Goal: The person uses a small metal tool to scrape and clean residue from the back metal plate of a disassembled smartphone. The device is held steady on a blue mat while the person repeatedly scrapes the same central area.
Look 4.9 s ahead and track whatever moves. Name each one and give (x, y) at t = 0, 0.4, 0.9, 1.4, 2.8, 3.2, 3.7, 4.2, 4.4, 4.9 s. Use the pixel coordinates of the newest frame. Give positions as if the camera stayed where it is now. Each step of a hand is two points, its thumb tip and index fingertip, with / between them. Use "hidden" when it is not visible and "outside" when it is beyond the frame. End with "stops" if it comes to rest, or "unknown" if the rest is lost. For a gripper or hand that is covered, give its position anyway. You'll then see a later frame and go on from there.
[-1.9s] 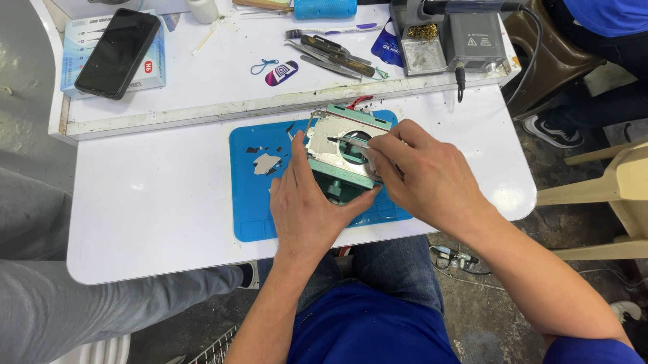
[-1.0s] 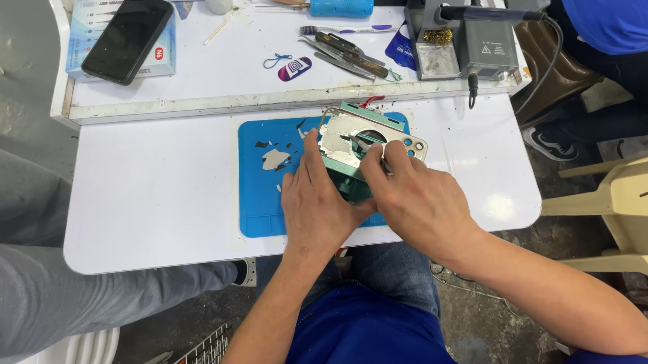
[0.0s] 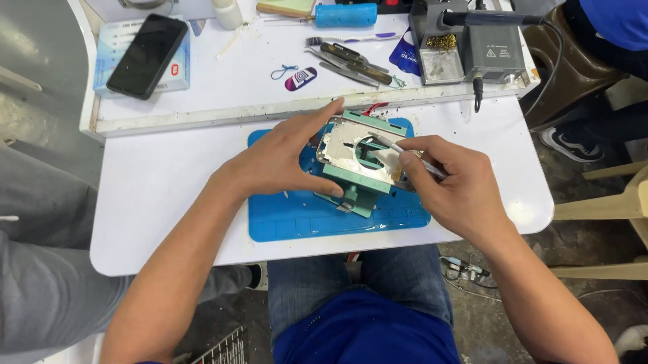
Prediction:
thin metal scraping knife: (403, 153) (387, 163) (375, 161) (369, 158) (363, 159) (368, 155) (363, 157) (360, 157) (360, 157) (368, 155)
left hand: (340, 194)/(341, 97) (356, 193)/(346, 109) (352, 194)/(342, 112) (360, 194)/(339, 119) (358, 197)/(337, 123) stops
right hand: (405, 157)/(399, 151) (390, 174)/(389, 159) (383, 173)/(377, 161) (380, 171)/(374, 159) (382, 174)/(371, 170) (387, 169)/(372, 167) (384, 174)/(371, 168) (384, 175)/(370, 167) (385, 180)/(370, 167) (385, 172)/(375, 170)

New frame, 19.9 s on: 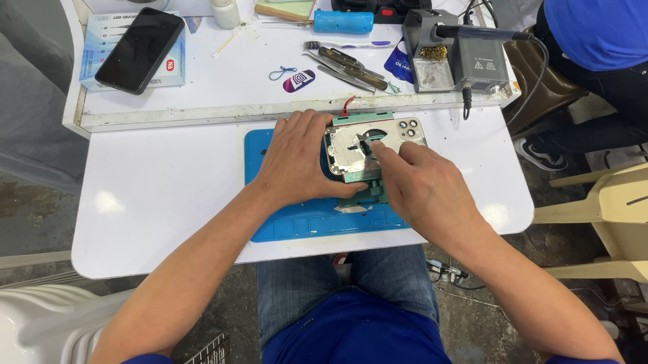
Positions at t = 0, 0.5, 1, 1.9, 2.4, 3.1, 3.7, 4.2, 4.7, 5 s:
thin metal scraping knife: (368, 143) (371, 150) (377, 146) (373, 148) (380, 145) (384, 139) (380, 142) (378, 144) (375, 147) (389, 138)
left hand: (361, 191)/(335, 122) (361, 192)/(336, 122) (362, 191)/(336, 122) (359, 193)/(334, 122) (316, 156)/(318, 119) (349, 198)/(340, 113) stops
right hand: (393, 162)/(376, 151) (390, 161)/(375, 153) (394, 156)/(381, 151) (394, 157)/(383, 153) (402, 154)/(388, 149) (410, 143)/(391, 144) (406, 147)/(391, 152) (404, 148)/(388, 152) (400, 150)/(388, 156) (410, 142)/(399, 141)

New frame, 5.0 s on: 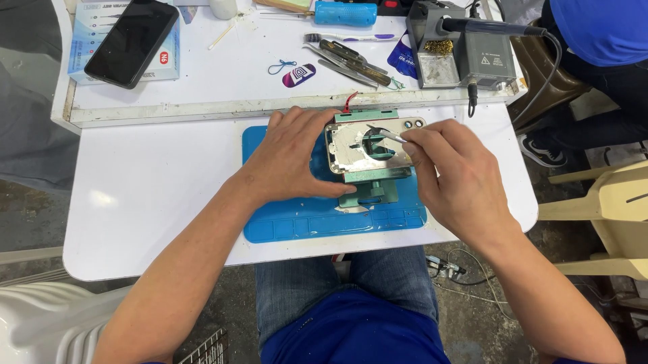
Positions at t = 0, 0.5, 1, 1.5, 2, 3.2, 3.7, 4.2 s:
thin metal scraping knife: (393, 136) (388, 152) (384, 145) (376, 137) (386, 147) (374, 136) (382, 144) (378, 143)
right hand: (414, 141)/(403, 140) (397, 159)/(385, 153) (398, 157)/(382, 149) (394, 155)/(380, 149) (399, 158)/(383, 151) (392, 146)/(380, 138) (397, 153)/(384, 144) (395, 157)/(381, 152)

